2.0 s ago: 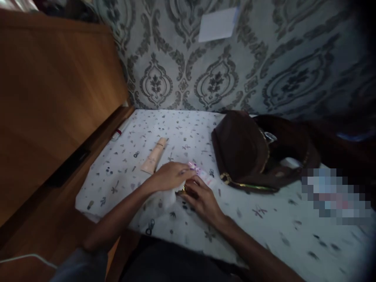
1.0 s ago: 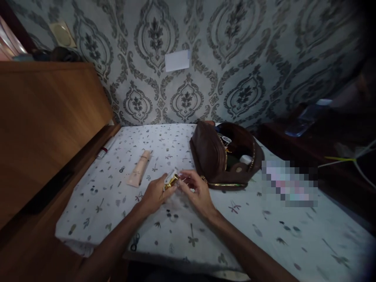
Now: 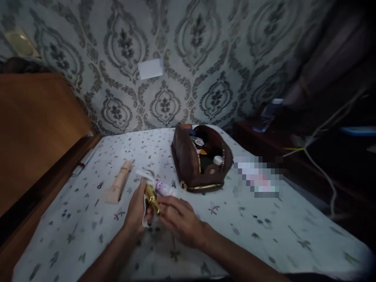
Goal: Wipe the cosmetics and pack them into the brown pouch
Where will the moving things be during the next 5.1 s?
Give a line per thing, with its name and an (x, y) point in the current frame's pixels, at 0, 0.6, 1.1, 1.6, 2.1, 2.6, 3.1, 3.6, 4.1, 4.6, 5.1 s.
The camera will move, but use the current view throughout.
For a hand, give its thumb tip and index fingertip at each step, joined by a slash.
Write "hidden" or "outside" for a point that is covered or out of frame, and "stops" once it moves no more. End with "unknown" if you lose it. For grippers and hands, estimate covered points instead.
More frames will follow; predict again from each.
small gold cosmetic tube: (153, 200) (262, 157) (222, 154) hidden hidden hidden hidden hidden hidden hidden hidden
white wipe: (145, 180) (201, 181) (206, 180) (206, 179) (203, 185) hidden hidden hidden hidden (201, 194) (169, 186)
left hand: (147, 177)/(150, 196) (198, 170)/(198, 173) (192, 171)/(206, 164) (192, 173)/(206, 165) (190, 178)/(202, 172) (195, 180)/(204, 175) (196, 180)/(205, 174) (193, 184)/(206, 178) (193, 184)/(203, 180) (195, 190)/(202, 185) (164, 183)/(165, 177)
right hand: (161, 212)/(154, 210) (275, 159)/(279, 156) (222, 155)/(220, 153) (203, 160)/(203, 164) (218, 156)/(215, 161) (212, 171)/(211, 172) (213, 173)/(209, 171) (211, 166)/(209, 161) (228, 175)/(216, 173) (229, 177)/(217, 177) (202, 196)/(192, 194)

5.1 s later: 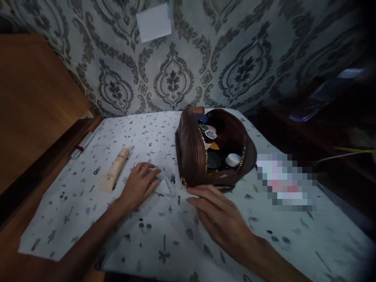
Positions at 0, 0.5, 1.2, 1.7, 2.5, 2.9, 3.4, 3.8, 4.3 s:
white wipe: (164, 183) (150, 177) (150, 183) (160, 178) (141, 176) (154, 188) (211, 200) (214, 197) (231, 191)
pink and white cream tube: (159, 182) (153, 189) (156, 179) (167, 179) (152, 186) (221, 192) (298, 148) (272, 150) (271, 170)
left hand: (157, 180)/(160, 172) (148, 175)/(151, 174) (146, 186)/(160, 178) (156, 188)/(161, 185) (144, 175)/(142, 191) (152, 178)/(152, 185) (203, 192)/(218, 180) (202, 191)/(217, 179) (213, 197)/(236, 184)
right hand: (200, 206)/(186, 204) (158, 199)/(154, 172) (152, 188)/(156, 164) (162, 180)/(169, 158) (162, 185)/(163, 173) (234, 181)/(236, 175) (305, 148)/(305, 138) (259, 145)/(274, 151) (258, 166)/(268, 168)

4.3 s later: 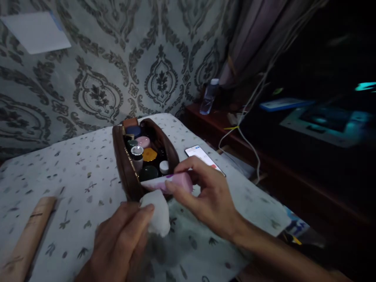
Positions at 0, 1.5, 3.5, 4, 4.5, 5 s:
white wipe: (156, 212) (149, 218) hidden (132, 208) (171, 211) (171, 220)
pink and white cream tube: (169, 184) (185, 214) (156, 206) (169, 252) (214, 193) (188, 173)
left hand: (144, 225)/(155, 205) (139, 209)/(142, 189) unknown
right hand: (166, 179)/(175, 176) (202, 217)/(193, 198) (177, 249)/(164, 227) (184, 252)/(164, 255) (220, 199)/(207, 194) (203, 178)/(198, 163)

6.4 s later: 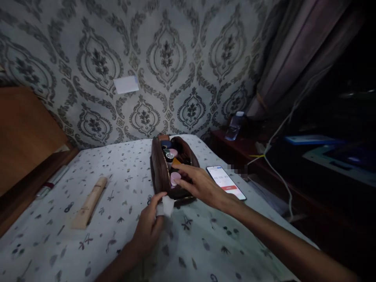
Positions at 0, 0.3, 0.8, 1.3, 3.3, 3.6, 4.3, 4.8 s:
white wipe: (166, 207) (159, 212) (148, 218) (143, 211) hidden (84, 206) (110, 214) (81, 201)
silver bottle with red band: (52, 183) (52, 183) (52, 183) hidden hidden (90, 180) (119, 195) (110, 208)
beige cosmetic tube: (89, 203) (89, 203) (89, 203) (89, 203) (89, 203) (99, 195) (16, 232) (16, 232)
left hand: (160, 214)/(165, 194) (153, 219)/(162, 204) (145, 223)/(157, 213) (139, 213)/(148, 201) unknown
right hand: (178, 179)/(169, 167) (173, 177)/(173, 185) (169, 178)/(169, 179) (165, 181)/(165, 174) (108, 219)/(104, 214) (106, 208)/(107, 192) (113, 200)/(113, 192) (95, 229)/(102, 207)

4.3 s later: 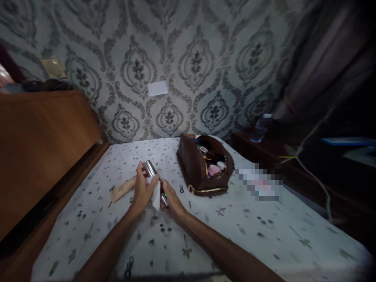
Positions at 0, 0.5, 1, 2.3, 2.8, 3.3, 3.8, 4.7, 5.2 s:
white wipe: (155, 196) (130, 183) (124, 181) (156, 183) (133, 187) (135, 187) (130, 177) (148, 182) (158, 178)
silver bottle with red band: (156, 183) (145, 195) (145, 196) (166, 177) (153, 180) (146, 183) (146, 187) (145, 203) (152, 188)
left hand: (156, 175)/(142, 162) (133, 169)/(129, 178) (127, 168)/(134, 170) (152, 186)/(152, 184) (130, 169)/(133, 177) (134, 175)/(132, 177) (135, 173)/(134, 170) (152, 182)/(151, 180) (158, 185)/(163, 186)
right hand: (161, 182)/(154, 179) (146, 206)/(146, 191) (148, 198)/(149, 199) (177, 170)/(178, 166) (160, 185)/(166, 180) (151, 196)/(153, 194) (152, 194)/(149, 186) (147, 202)/(147, 203) (162, 182)/(160, 187)

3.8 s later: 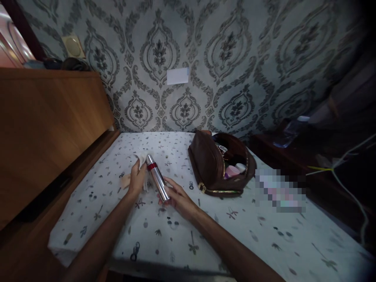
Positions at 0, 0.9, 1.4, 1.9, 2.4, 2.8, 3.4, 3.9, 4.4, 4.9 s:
white wipe: (142, 166) (160, 173) (171, 171) (166, 179) (154, 179) (143, 180) (129, 180) (129, 182) hidden hidden
silver bottle with red band: (157, 179) (156, 194) (164, 180) (153, 190) (149, 191) (147, 194) (149, 194) (150, 196) stops
left hand: (147, 162)/(146, 160) (163, 174)/(163, 172) (172, 178)/(175, 179) (168, 184)/(166, 187) (165, 186)/(162, 188) (160, 190)/(157, 194) (131, 191)/(137, 187) (136, 193)/(143, 189) (144, 198)/(149, 192) (131, 196)/(137, 190)
right hand: (165, 187)/(160, 178) (158, 193)/(158, 194) (176, 176)/(171, 180) (169, 181)/(167, 183) (165, 185)/(165, 188) (160, 201)/(160, 197) (162, 201)/(162, 196) (160, 204)/(160, 198) stops

